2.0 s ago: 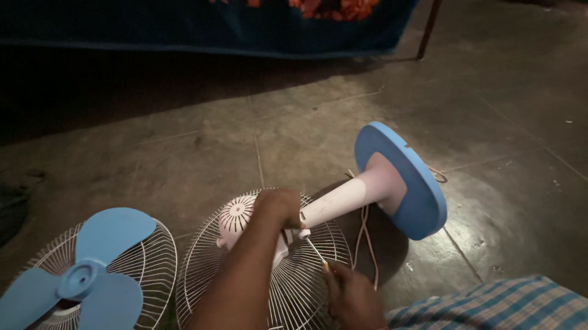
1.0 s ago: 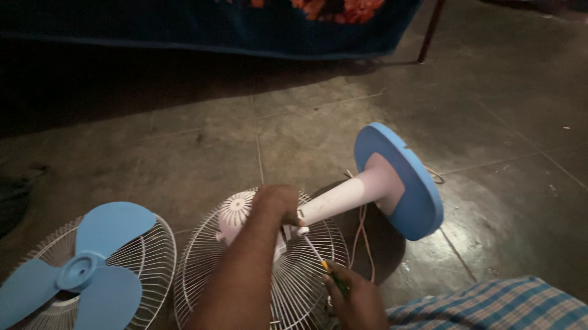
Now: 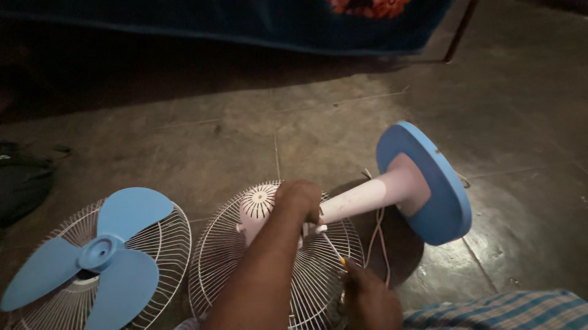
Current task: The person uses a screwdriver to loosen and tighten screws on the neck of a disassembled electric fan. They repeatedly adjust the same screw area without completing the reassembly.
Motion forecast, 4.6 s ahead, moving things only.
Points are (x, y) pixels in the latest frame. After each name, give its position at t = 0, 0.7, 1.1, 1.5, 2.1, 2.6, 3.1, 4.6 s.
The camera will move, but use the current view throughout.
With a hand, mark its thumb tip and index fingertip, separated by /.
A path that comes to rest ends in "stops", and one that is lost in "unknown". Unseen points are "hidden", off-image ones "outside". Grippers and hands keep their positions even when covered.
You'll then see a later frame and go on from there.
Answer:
right hand: (345, 280)/(347, 263) (341, 273)/(338, 284) (340, 275)/(344, 263) (345, 273)/(345, 268) (349, 272)/(337, 272) (344, 274)/(349, 261) (344, 268)/(334, 270) (351, 278)/(353, 260)

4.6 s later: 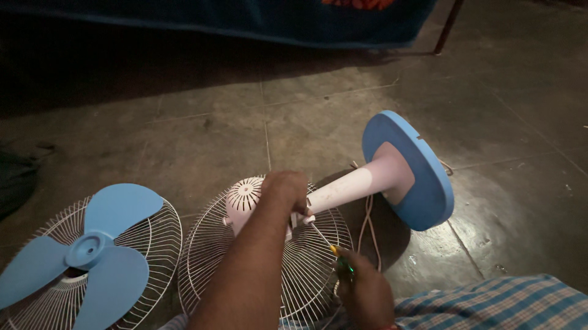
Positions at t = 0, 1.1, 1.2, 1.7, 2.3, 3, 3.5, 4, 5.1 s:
right hand: (340, 268)/(342, 251) (332, 258)/(323, 258) (339, 253)/(326, 257) (338, 266)/(341, 254) (330, 266)/(329, 267) (339, 256)/(329, 262) (332, 264)/(337, 256) (335, 260)/(325, 268) (328, 269)/(337, 259)

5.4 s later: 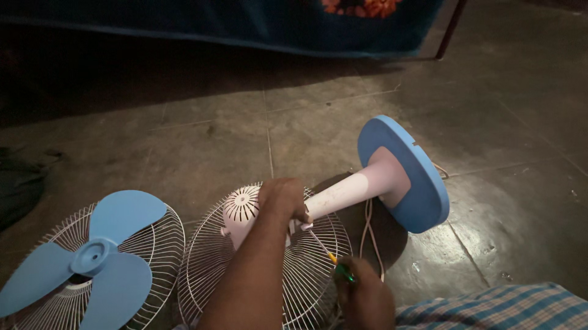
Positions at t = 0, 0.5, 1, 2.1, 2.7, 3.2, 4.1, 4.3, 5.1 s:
right hand: (335, 272)/(343, 259) (331, 272)/(340, 264) (334, 264)/(320, 276) (331, 269)/(336, 256) (336, 270)/(336, 251) (332, 268)/(341, 259) (327, 272)/(332, 262) (327, 274)/(334, 260) (335, 272)/(341, 262)

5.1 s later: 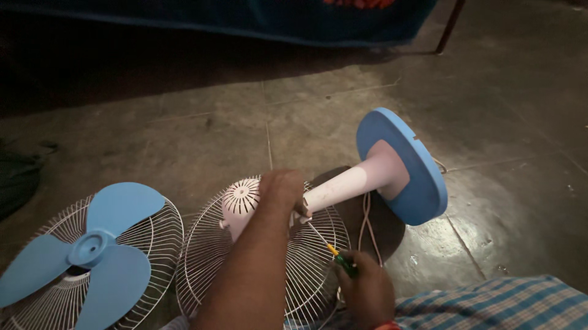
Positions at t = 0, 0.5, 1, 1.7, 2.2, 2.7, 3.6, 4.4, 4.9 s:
right hand: (337, 266)/(343, 256) (336, 251)/(321, 266) (338, 258)/(342, 252) (327, 264)/(334, 252) (334, 252)/(324, 260) (335, 265)/(342, 254) (324, 263)/(333, 253) (330, 254)/(322, 263) (328, 258)/(329, 258)

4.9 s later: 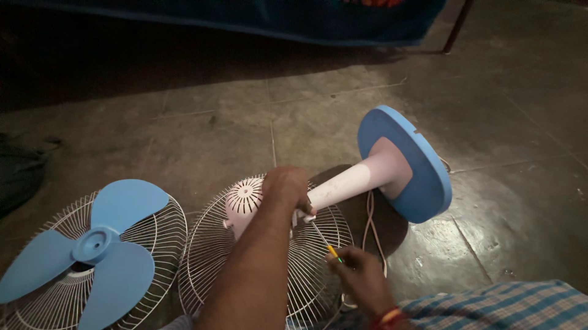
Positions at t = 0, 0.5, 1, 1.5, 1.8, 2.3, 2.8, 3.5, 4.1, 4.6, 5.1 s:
right hand: (332, 258)/(332, 257) (332, 255)/(325, 258) (336, 256)/(338, 256) (336, 252)/(338, 249) (339, 253)/(339, 244) (328, 254)/(330, 259) (333, 258)/(333, 244) (336, 256)/(336, 245) (330, 253)/(331, 251) (334, 250)/(320, 251) (327, 246)/(330, 246)

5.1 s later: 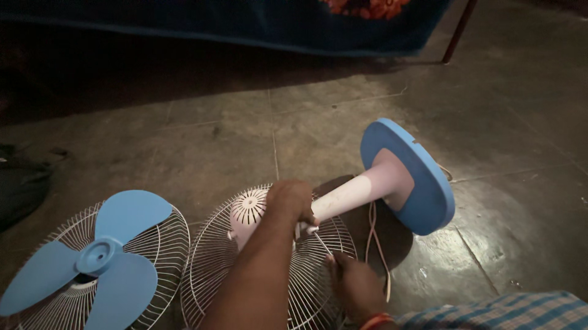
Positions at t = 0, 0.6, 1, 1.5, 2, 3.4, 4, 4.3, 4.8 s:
screwdriver with green and yellow handle: (334, 260) (335, 267) (334, 264) (332, 264) (332, 274) (352, 180) (353, 181) (330, 199) (333, 210)
pink fan body with blue base and rear grille: (341, 200) (343, 201) (342, 201) (340, 203) (340, 205) (323, 204) (323, 209) (322, 208) (323, 213)
left hand: (315, 226)/(302, 206) (317, 228)/(303, 208) (316, 229)/(304, 207) (316, 231)/(303, 209) (316, 232)/(303, 216) (269, 224)/(250, 175) (265, 234)/(254, 175) stops
right hand: (330, 258)/(333, 258) (335, 254)/(323, 267) (333, 253)/(328, 265) (329, 256)/(322, 268) (327, 255)/(320, 266) (324, 226)/(330, 200) (315, 233)/(325, 195) (317, 239)/(301, 200) (310, 238)/(303, 213)

